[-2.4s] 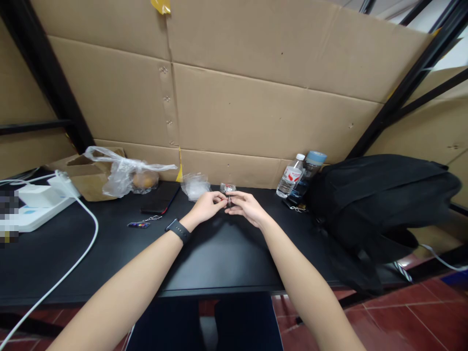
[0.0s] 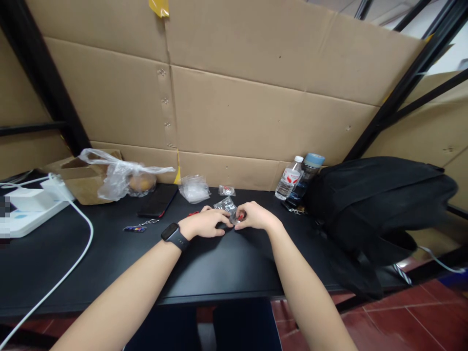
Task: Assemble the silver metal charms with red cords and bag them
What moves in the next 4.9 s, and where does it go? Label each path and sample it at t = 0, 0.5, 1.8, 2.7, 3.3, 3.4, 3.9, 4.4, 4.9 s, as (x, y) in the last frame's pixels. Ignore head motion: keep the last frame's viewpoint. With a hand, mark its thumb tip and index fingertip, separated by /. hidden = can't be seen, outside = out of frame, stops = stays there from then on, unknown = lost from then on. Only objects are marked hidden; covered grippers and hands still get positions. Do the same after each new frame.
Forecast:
silver charm with red cord: (241, 214) (242, 214) (232, 211) (231, 207) stops
left hand: (223, 233)/(233, 229) (223, 232)/(235, 227) (221, 234)/(235, 229) (221, 208)/(221, 209) (219, 210)/(223, 209) (220, 207)/(223, 206) (221, 208)/(219, 190) (224, 202)/(221, 204) (222, 199)/(222, 200)
right hand: (237, 230)/(238, 221) (241, 224)/(243, 217) (230, 212)/(237, 207) (237, 211)/(238, 211) (238, 212)/(231, 204) (238, 209)/(232, 198) (234, 210)/(239, 202) (237, 203)/(239, 202) (237, 200)/(237, 200)

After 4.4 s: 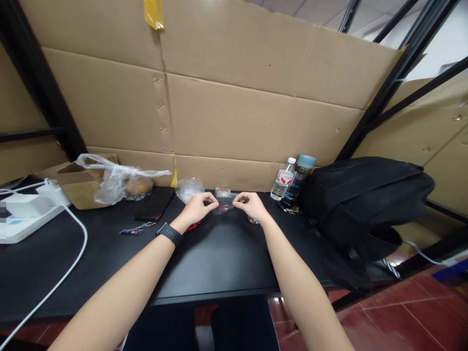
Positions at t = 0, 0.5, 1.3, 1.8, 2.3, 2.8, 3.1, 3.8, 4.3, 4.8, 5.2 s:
silver charm with red cord: (226, 208) (225, 207) (225, 212) (225, 213) (224, 214) (223, 213) (223, 211) (223, 214) (238, 194) stops
small clear plastic bag: (225, 205) (225, 204) (225, 208) (225, 208) (223, 211) (223, 213) (223, 211) (222, 214) (237, 194) stops
left hand: (219, 204)/(217, 206) (217, 201)/(218, 201) (219, 205)/(217, 191) (219, 210)/(220, 197) (215, 216)/(218, 202) (212, 217)/(221, 214) (215, 211)/(218, 211) (215, 210)/(218, 206) (195, 214)/(197, 213) (194, 217)/(195, 219) (199, 214)/(197, 218)
right hand: (232, 204)/(234, 203) (233, 202)/(232, 201) (235, 205)/(235, 193) (234, 209)/(232, 196) (236, 212)/(227, 205) (229, 218)/(224, 214) (228, 210)/(224, 209) (226, 217)/(223, 213) (243, 196)/(239, 194) (245, 203)/(244, 197) (254, 223)/(251, 215)

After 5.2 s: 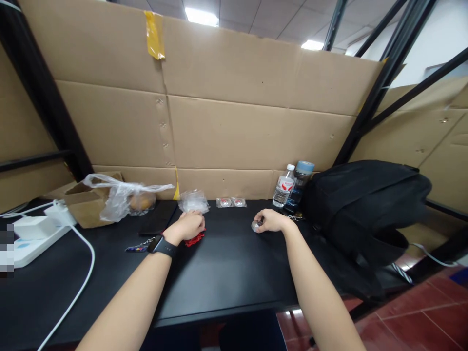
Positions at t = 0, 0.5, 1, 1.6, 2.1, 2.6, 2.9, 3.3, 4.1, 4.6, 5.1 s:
silver metal charm disc: (257, 224) (243, 211) (226, 211) (225, 210) (229, 218) (236, 227) stops
silver metal charm disc: hidden (256, 229) (256, 229) (256, 229) (256, 229) (256, 229) (256, 229) (256, 225) (243, 213) (231, 214) (231, 213)
short red cord: hidden (218, 217) (223, 212) (225, 211) (231, 217) (239, 224) (236, 228) (236, 228) (236, 228) hidden hidden
left hand: (202, 227)/(200, 231) (220, 218)/(221, 217) (223, 214)/(226, 215) (221, 215)/(225, 216) (212, 217)/(215, 215) (198, 215)/(200, 211) (196, 211)/(198, 208) (200, 213)/(200, 209) (218, 216)/(218, 217) (226, 217)/(227, 212) (225, 215)/(226, 216)
right hand: (258, 233)/(254, 225) (240, 220)/(237, 206) (224, 223)/(228, 211) (228, 214)/(229, 215) (233, 218)/(233, 220) (239, 221)/(239, 224) (249, 220)/(247, 216) (258, 232)/(252, 220) (243, 221)/(240, 210) (227, 223)/(227, 208) (226, 222)/(228, 209)

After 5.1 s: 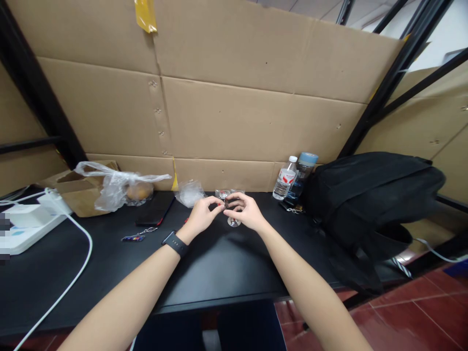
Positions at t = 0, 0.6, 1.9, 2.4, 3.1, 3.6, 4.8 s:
silver metal charm disc: (233, 221) (233, 221) (233, 221) (233, 221) (229, 212) (227, 211) (241, 201)
silver metal charm disc: (229, 204) (225, 201) (225, 201) (227, 212) (224, 213) (224, 210) (239, 200)
left hand: (224, 206)/(224, 207) (223, 204)/(223, 205) (224, 207)/(224, 209) (226, 214)/(227, 213) (219, 214)/(221, 214) (222, 211)/(224, 212) (192, 200)/(191, 203)
right hand: (225, 213)/(227, 200) (225, 214)/(227, 201) (227, 208)/(227, 210) (227, 211)/(228, 213) (233, 212)/(232, 213) (226, 209)/(229, 208) (234, 209)/(235, 197)

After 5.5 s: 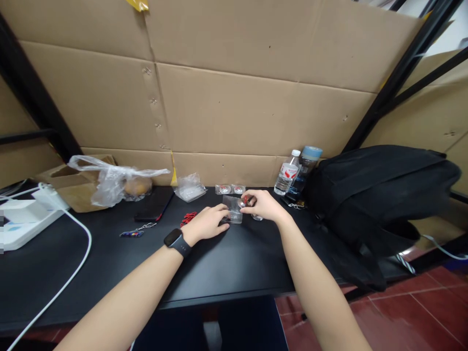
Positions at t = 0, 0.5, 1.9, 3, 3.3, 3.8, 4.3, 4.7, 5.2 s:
silver metal charm disc: (248, 201) (245, 210) (234, 208) (233, 211) (229, 208) (229, 206) (237, 203) (257, 194) (254, 192)
silver metal charm disc: (246, 200) (243, 209) (232, 207) (232, 210) (229, 208) (228, 207) (236, 203) (256, 194) (253, 192)
small clear plastic bag: (233, 210) (227, 208) (227, 216) (231, 211) (228, 208) (228, 208) (235, 203) (255, 194) (253, 192)
left hand: (228, 225)/(230, 219) (228, 229)/(235, 219) (220, 228)/(230, 218) (224, 212)/(223, 211) (221, 210)/(224, 210) (221, 207)/(222, 203) (217, 212)/(222, 206) (201, 204)/(206, 203) (192, 210)/(196, 212)
right hand: (242, 212)/(242, 201) (242, 222)/(243, 214) (230, 215)/(228, 205) (234, 218)/(231, 211) (233, 208)/(229, 210) (234, 210)/(232, 198) (246, 204)/(242, 199) (264, 197)/(261, 194) (254, 200)/(254, 195)

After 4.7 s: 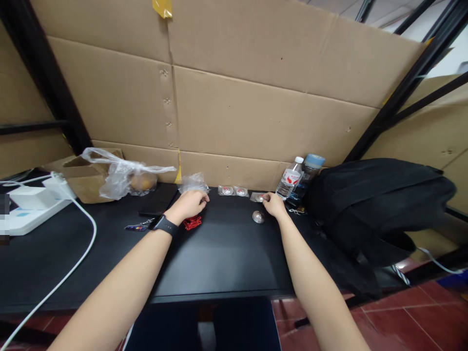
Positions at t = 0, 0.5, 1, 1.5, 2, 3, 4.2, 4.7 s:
silver metal charm disc: (258, 216) (258, 216) (257, 216) (258, 215) (259, 211) (229, 201) (229, 200) (230, 208)
short red cord: hidden hidden (201, 212) (201, 213) (216, 204) (225, 202) (227, 201) (231, 207)
left hand: (204, 203)/(208, 203) (195, 208)/(198, 211) (196, 214)/(196, 215) (199, 216)/(197, 213) (216, 206)/(216, 205) (227, 203)/(227, 204) (227, 203)/(228, 203) (225, 199)/(228, 196)
right hand: (265, 201)/(263, 198) (256, 203)/(256, 198) (260, 222)/(256, 216) (260, 221)/(256, 211) (260, 219)/(256, 209) (226, 212)/(230, 198) (229, 204)/(231, 203) (232, 204)/(233, 208)

